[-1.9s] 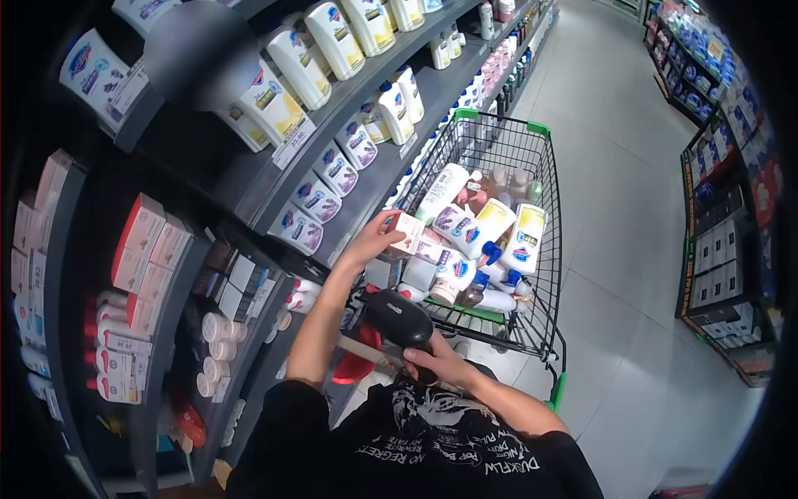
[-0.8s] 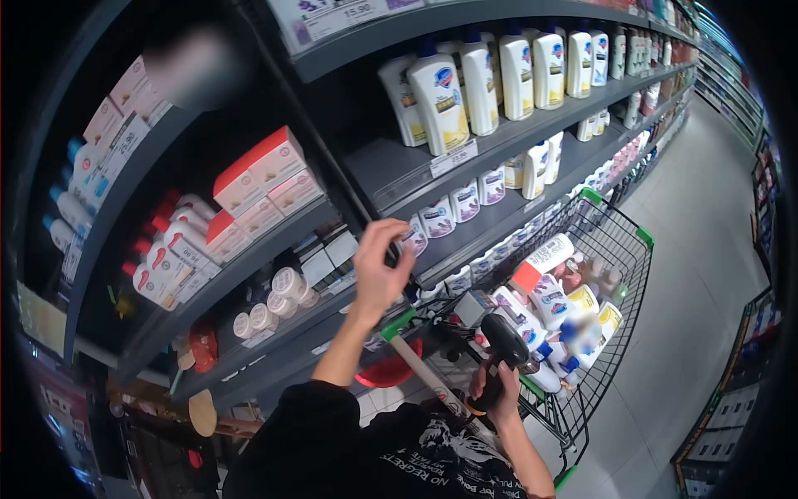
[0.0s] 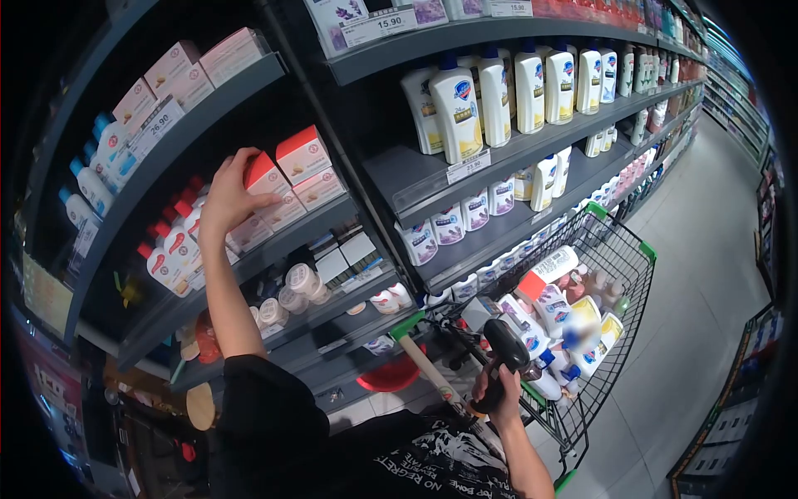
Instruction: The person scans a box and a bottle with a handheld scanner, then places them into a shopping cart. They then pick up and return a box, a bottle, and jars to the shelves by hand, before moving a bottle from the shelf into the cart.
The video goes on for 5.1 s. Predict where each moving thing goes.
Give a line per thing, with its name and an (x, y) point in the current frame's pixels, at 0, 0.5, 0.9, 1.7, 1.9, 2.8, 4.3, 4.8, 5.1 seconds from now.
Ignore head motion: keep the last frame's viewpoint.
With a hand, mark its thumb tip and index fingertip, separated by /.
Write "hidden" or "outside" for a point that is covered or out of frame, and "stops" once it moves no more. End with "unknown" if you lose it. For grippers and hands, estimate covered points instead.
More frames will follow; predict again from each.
black handheld barcode scanner: (504, 348) (492, 356) (479, 367) (517, 354) (521, 352) (490, 346) (396, 358) (389, 360) (394, 352)
pink box with red top: (264, 178) (395, 294) (450, 316) (513, 280) (520, 293) (493, 316) stops
white lotion bottle with red cap: (165, 271) (165, 271) (165, 271) (165, 271) (165, 271) (165, 271) (180, 271) (153, 300) (251, 334)
wire shopping cart with green corners: (551, 324) (551, 324) (551, 324) (551, 324) (551, 324) (554, 326) (536, 337) stops
left hand: (275, 202)/(257, 154) (398, 293)/(398, 271) (454, 290)/(458, 302) (522, 287)/(520, 262) (524, 304)/(525, 284) (434, 366)/(437, 362) (170, 250)/(168, 257) (122, 302)/(126, 291) (247, 306)/(264, 307)
right hand: (503, 367)/(491, 357) (484, 380)/(477, 371) (469, 394)/(467, 388) (510, 374)/(500, 374) (515, 372)/(504, 371) (487, 366)/(477, 359) (384, 376)/(391, 365) (377, 379)/(384, 368) (382, 372)/(389, 360)

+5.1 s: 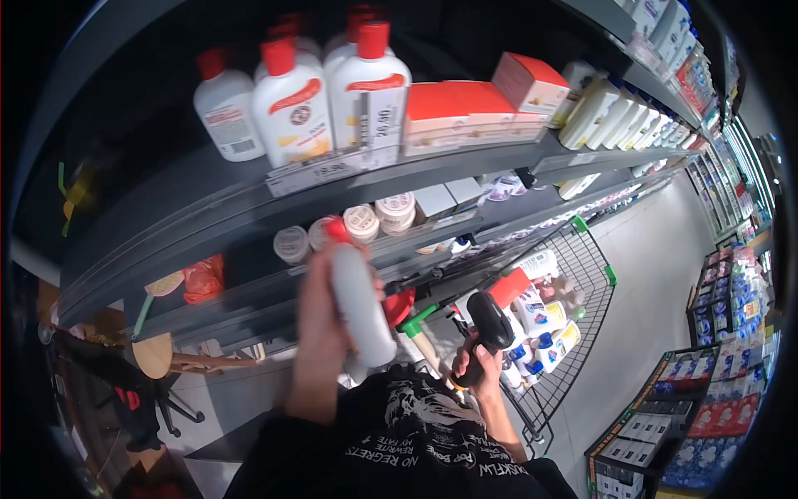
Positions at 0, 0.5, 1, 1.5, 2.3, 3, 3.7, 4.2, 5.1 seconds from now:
black handheld barcode scanner: (489, 324) (500, 358) (521, 352) (579, 353) (553, 345) (535, 343) (527, 344) (509, 357) (524, 352)
white lotion bottle with red cap: (358, 299) (443, 310) (481, 309) (511, 330) (522, 362) (529, 384) stops
white lotion bottle with red cap: (292, 112) (292, 112) (292, 112) (292, 112) (292, 112) (287, 101) (459, 301) (499, 312) (516, 359)
left hand: (324, 240)/(352, 245) (459, 265)/(465, 289) (505, 266)/(505, 287) (535, 328)/(535, 322) (521, 316)/(521, 312) (321, 56)/(261, 73) (455, 234)/(468, 256) (516, 268)/(507, 285) (519, 360)/(515, 348)
right hand: (478, 346)/(472, 330) (526, 380)/(502, 368) (549, 372)/(532, 360) (592, 363)/(584, 351) (567, 358)/(555, 347) (550, 362)/(536, 351) (546, 366)/(529, 353) (538, 384)/(516, 371) (544, 379)/(529, 363)

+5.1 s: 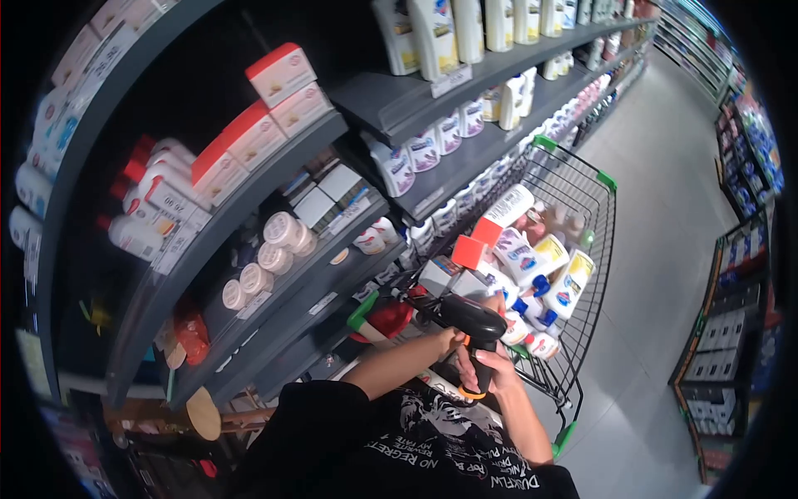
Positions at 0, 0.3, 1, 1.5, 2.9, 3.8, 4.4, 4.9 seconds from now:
black handheld barcode scanner: (473, 322) (478, 318) (571, 332) (561, 353) (563, 372) stops
dark box with silver top: (435, 277) (435, 277) (435, 277) (435, 277) (435, 277) (437, 274) (432, 258) (399, 281)
wire shopping cart with green corners: (524, 268) (524, 268) (503, 273) (497, 274) (509, 269) (522, 266) stops
left hand: (508, 324)/(501, 312) (500, 321)/(496, 310) (401, 313)/(400, 311) (404, 320)/(402, 311) (401, 315)/(400, 310) (402, 307)/(402, 304) (403, 309)/(402, 300) (397, 296)/(377, 252)
right hand: (480, 353)/(459, 338) (484, 350)/(462, 336) (580, 346)/(557, 340) (559, 360)/(552, 368) (554, 323)/(576, 307) (443, 297)/(448, 263) (437, 263)/(452, 249) (415, 275)/(415, 266)

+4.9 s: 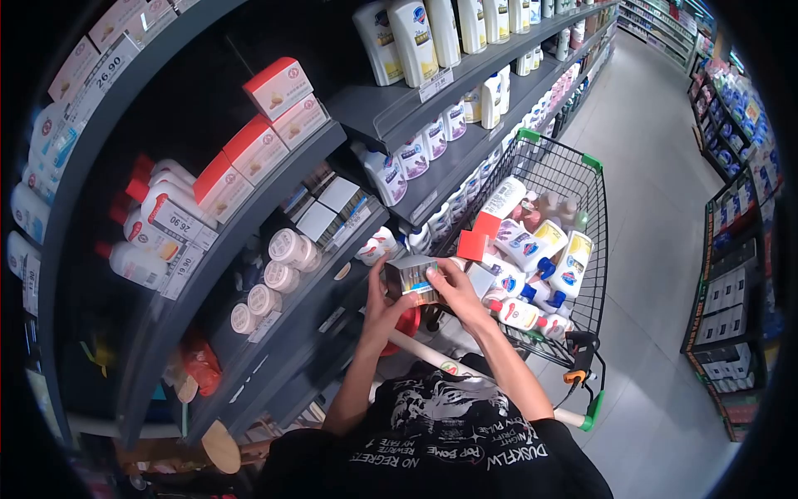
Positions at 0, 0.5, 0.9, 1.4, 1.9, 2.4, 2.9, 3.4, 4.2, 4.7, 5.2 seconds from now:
dark box with silver top: (413, 279) (414, 287) (401, 286) (336, 183) stops
dark box with silver top: (479, 281) (479, 281) (479, 281) (479, 281) (479, 281) (479, 281) (475, 277) (471, 273) (412, 281) (316, 231) (309, 210)
left hand: (413, 294)/(387, 255) (398, 293)/(390, 266) (417, 293)/(396, 262) (358, 181)/(319, 171) (348, 180)/(313, 165) (366, 201)/(347, 193) (426, 300)/(422, 298) (430, 303)/(426, 302) (417, 287)/(395, 263) (333, 243)/(296, 216) (317, 211)/(288, 200)
right hand: (428, 271)/(425, 264) (430, 278)/(424, 261) (424, 287)/(423, 263) (411, 307)/(418, 292) (412, 314)/(420, 295) (413, 312)/(419, 295) (480, 290)/(481, 264) (478, 299)/(488, 267) (413, 310)/(422, 263) (405, 313)/(409, 280) (411, 317)/(414, 285)

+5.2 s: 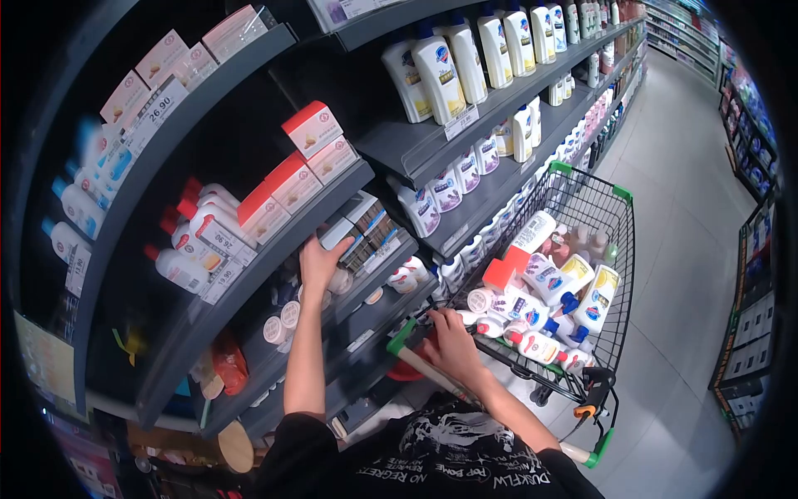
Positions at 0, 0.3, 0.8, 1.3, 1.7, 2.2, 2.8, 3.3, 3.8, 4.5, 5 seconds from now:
pink box with red top: (499, 274) (499, 274) (499, 274) (496, 273) (499, 274) (473, 269) (420, 297) (246, 171) (272, 162) stops
left hand: (349, 240)/(323, 228) (349, 244)/(328, 235) (440, 331)/(436, 326) (449, 337)/(445, 333) (447, 336)/(443, 334) (448, 331)/(440, 322) (423, 307)/(405, 287) (250, 177)/(225, 165) (267, 160)/(255, 151) (340, 239)/(331, 231) (437, 325)/(440, 323)
right hand: (427, 342)/(433, 313) (426, 345)/(432, 317) (442, 336)/(441, 312) (490, 288)/(504, 261) (497, 293)/(511, 266) (464, 287)/(491, 258) (413, 326)/(439, 291) (409, 332)/(416, 305) (413, 336)/(417, 315) (423, 330)/(426, 310) (512, 276)/(525, 255)

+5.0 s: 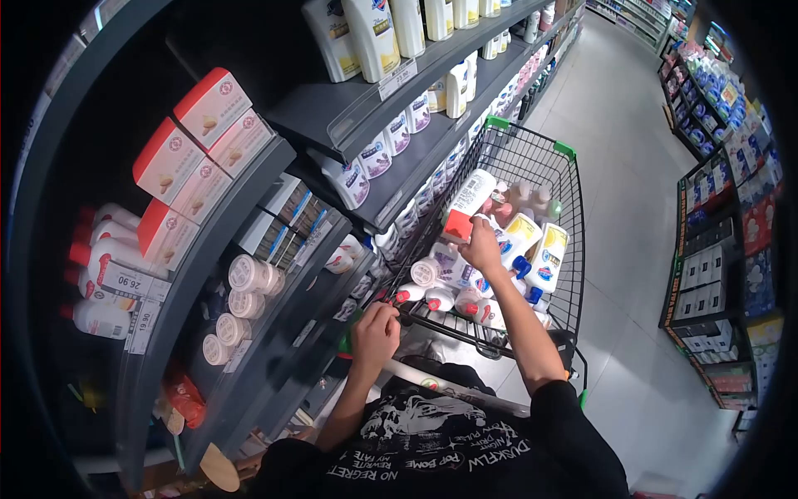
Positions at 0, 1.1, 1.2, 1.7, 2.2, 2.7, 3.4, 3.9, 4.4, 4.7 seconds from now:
pink box with red top: (458, 227) (417, 270) (409, 280) (324, 277) (105, 243) (117, 216) (139, 209) stops
left hand: (390, 316)/(393, 314) (376, 299)/(372, 292) (379, 300)/(370, 284) (340, 287)/(303, 264) (127, 255)/(82, 224) (122, 215)/(88, 207) (135, 206)/(112, 202) (161, 141)/(138, 129) (169, 140)/(149, 139) (163, 144)/(148, 137)
right hand: (459, 245)/(471, 222) (410, 287)/(444, 247) (400, 298)/(432, 257) (386, 319)/(398, 282) (390, 320)/(392, 291) (393, 324)/(391, 298) (393, 324)/(390, 306) (388, 331)/(383, 312) stops

